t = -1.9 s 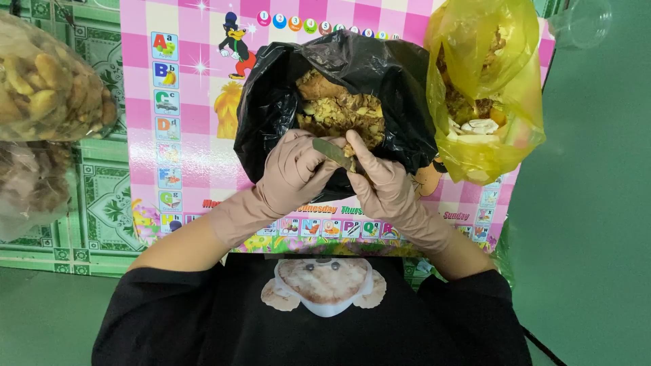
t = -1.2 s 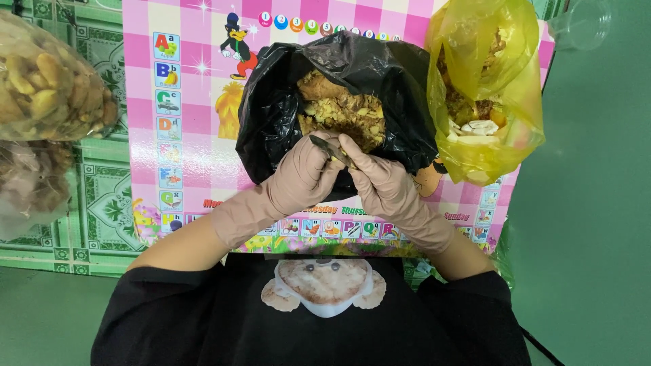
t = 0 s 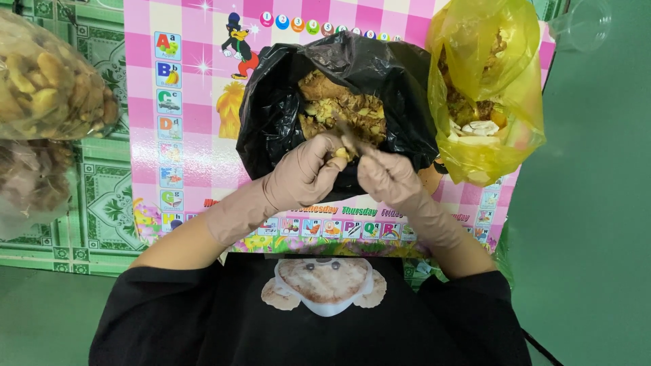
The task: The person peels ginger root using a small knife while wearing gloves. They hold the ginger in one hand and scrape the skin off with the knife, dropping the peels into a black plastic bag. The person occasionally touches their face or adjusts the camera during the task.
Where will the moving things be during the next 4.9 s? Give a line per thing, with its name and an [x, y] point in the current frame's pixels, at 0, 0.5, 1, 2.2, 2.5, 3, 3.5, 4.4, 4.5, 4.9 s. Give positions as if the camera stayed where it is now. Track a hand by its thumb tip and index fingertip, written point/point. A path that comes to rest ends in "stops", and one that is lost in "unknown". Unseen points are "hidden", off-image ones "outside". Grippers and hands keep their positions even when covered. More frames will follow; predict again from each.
small knife with yellow handle: [359, 154] [354, 168] [350, 168] [372, 152] [367, 154] [355, 168] [353, 168] [355, 162] [358, 161] [348, 166]
small piece of ginger: [342, 154] [341, 156] [343, 157] [333, 140] [334, 138] [341, 150] stops
left hand: [340, 158]/[340, 156] [343, 161]/[343, 144] [342, 166]/[340, 158] [335, 150]/[338, 133] [332, 148]/[344, 136] [342, 164]/[341, 155] [335, 161]/[339, 148] [334, 162]/[337, 148] [329, 158]/[337, 148] [329, 158]/[336, 151]
right hand: [369, 154]/[353, 150] [359, 174]/[352, 140] [349, 178]/[348, 133] [368, 156]/[371, 114] [364, 167]/[363, 131] [362, 173]/[348, 149] [355, 180]/[353, 139] [353, 177]/[344, 148] [353, 176]/[348, 137] [352, 175]/[352, 139]

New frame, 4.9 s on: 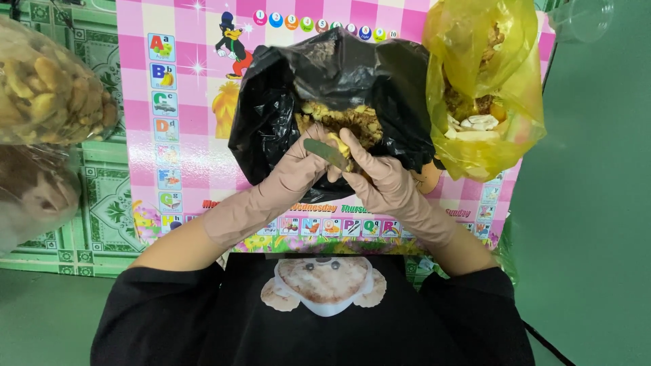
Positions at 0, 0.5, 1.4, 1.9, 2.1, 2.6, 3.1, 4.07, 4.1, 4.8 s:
small knife with yellow handle: [345, 165] [353, 152] [344, 159] [370, 145] [363, 148] [348, 159] [344, 166] [339, 164] [339, 164] [337, 177]
small piece of ginger: [340, 146] [343, 147] [342, 150] [339, 145] [336, 140] [341, 142] [340, 150] [339, 152] [339, 152] [334, 163]
left hand: [326, 157]/[333, 150] [333, 153]/[338, 142] [319, 153]/[340, 144] [326, 153]/[336, 147] [321, 143]/[336, 131] [322, 150]/[335, 135] [298, 172]/[330, 138] [317, 143]/[325, 139] [318, 144]/[325, 139] [328, 144]/[329, 139]
right hand: [350, 174]/[349, 138] [348, 167]/[341, 135] [355, 170]/[348, 137] [359, 146]/[354, 163] [365, 142]/[374, 186] [352, 171]/[349, 128] [353, 181]/[346, 143] [350, 177]/[342, 148] [349, 178]/[342, 147] [343, 187]/[338, 160]

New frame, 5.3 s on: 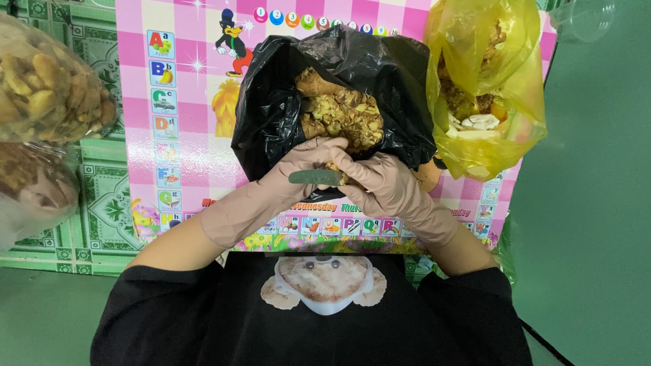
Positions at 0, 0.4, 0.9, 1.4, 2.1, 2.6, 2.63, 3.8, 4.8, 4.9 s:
small knife with yellow handle: [336, 179] [341, 161] [356, 157] [355, 157] [359, 154] [359, 160] [359, 160] [350, 166] [360, 150] [362, 147]
small piece of ginger: [333, 169] [333, 162] [345, 151] [343, 146] [343, 141] [345, 150] [345, 149] [339, 150] [333, 141] [333, 138]
left hand: [324, 162]/[338, 147] [320, 154]/[336, 137] [350, 166]/[334, 161] [341, 153]/[340, 134] [333, 140]/[338, 130] [345, 155]/[342, 138] [344, 154]/[342, 137] [347, 157]/[343, 160] [336, 154]/[342, 152] [330, 155]/[343, 150]
right hand: [344, 188]/[337, 163] [339, 180]/[328, 151] [345, 167]/[337, 139] [354, 161]/[347, 133] [356, 158]/[357, 124] [354, 175]/[357, 136] [353, 176]/[356, 136] [347, 180]/[347, 140] [358, 162]/[351, 126] [357, 167]/[351, 127]

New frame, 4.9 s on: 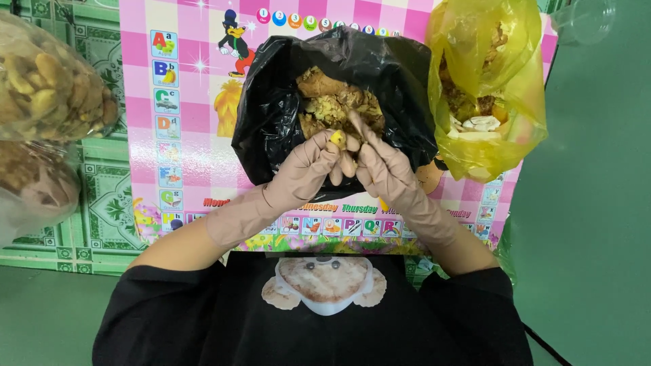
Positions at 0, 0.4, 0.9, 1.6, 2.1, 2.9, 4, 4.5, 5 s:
small knife with yellow handle: [365, 147] [350, 169] [355, 170] [351, 171] [351, 170] [351, 168] [358, 161] [375, 148] [361, 172]
small piece of ginger: [337, 138] [344, 152] [346, 154] [344, 156] [340, 157] [339, 157] [338, 150] [343, 155] [348, 159]
left hand: [333, 155]/[346, 150] [349, 162]/[346, 166] [342, 160]/[334, 175] [345, 162]/[328, 173] [347, 159]/[329, 173] [348, 166]/[331, 169] [341, 162]/[329, 165] [338, 153]/[338, 167] [333, 166]/[340, 154]
right hand: [359, 167]/[354, 127] [353, 185]/[355, 140] [352, 182]/[353, 141] [349, 183]/[350, 143] [348, 181]/[348, 142] [354, 177]/[336, 157] [357, 169]/[348, 142] [375, 138]/[368, 159] [372, 161]/[352, 137]

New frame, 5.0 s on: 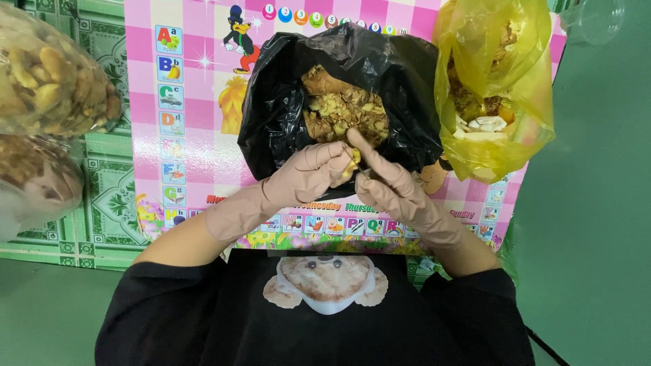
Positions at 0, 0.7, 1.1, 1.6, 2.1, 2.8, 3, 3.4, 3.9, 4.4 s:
small knife with yellow handle: [364, 172] [357, 166] [361, 164] [372, 164] [359, 168] [364, 154] [370, 154] [372, 147] [363, 157] [361, 161]
small piece of ginger: [352, 159] [351, 147] [350, 148] [347, 142] [350, 150] [350, 144] [343, 136] [336, 127] [338, 130] [346, 146]
left hand: [337, 166]/[343, 154] [350, 155]/[345, 168] [350, 149]/[358, 145] [351, 150]/[352, 129] [352, 159]/[345, 146] [348, 149]/[346, 129] [342, 138]/[345, 120] [330, 135]/[338, 111] [339, 139]/[340, 116] [349, 151]/[340, 143]
right hand: [376, 160]/[356, 137] [365, 170]/[360, 132] [370, 170]/[370, 131] [368, 179]/[376, 139] [363, 181]/[367, 145] [368, 164]/[358, 138] [372, 164]/[364, 134] [370, 148]/[360, 113] [364, 169]/[361, 128] [359, 166]/[352, 135]

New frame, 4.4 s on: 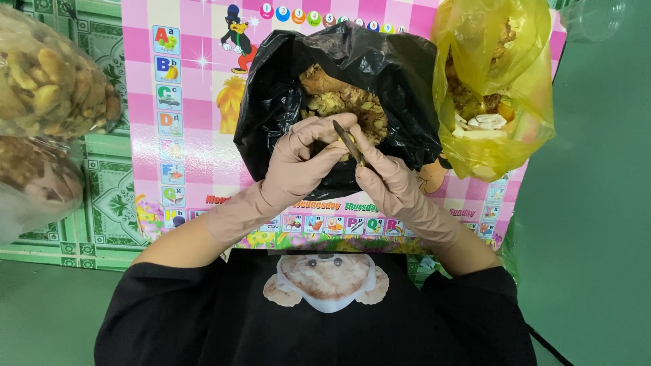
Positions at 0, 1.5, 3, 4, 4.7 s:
small piece of ginger: [345, 145] [349, 143] [340, 130] [348, 141] [345, 147]
left hand: [348, 151]/[339, 143] [351, 149]/[349, 130] [342, 139]/[341, 115] [350, 156]/[349, 125] [342, 147]/[348, 125]
right hand: [359, 166]/[351, 134] [369, 169]/[365, 139] [366, 158]/[365, 122] [353, 179]/[353, 147] [359, 164]/[356, 143]

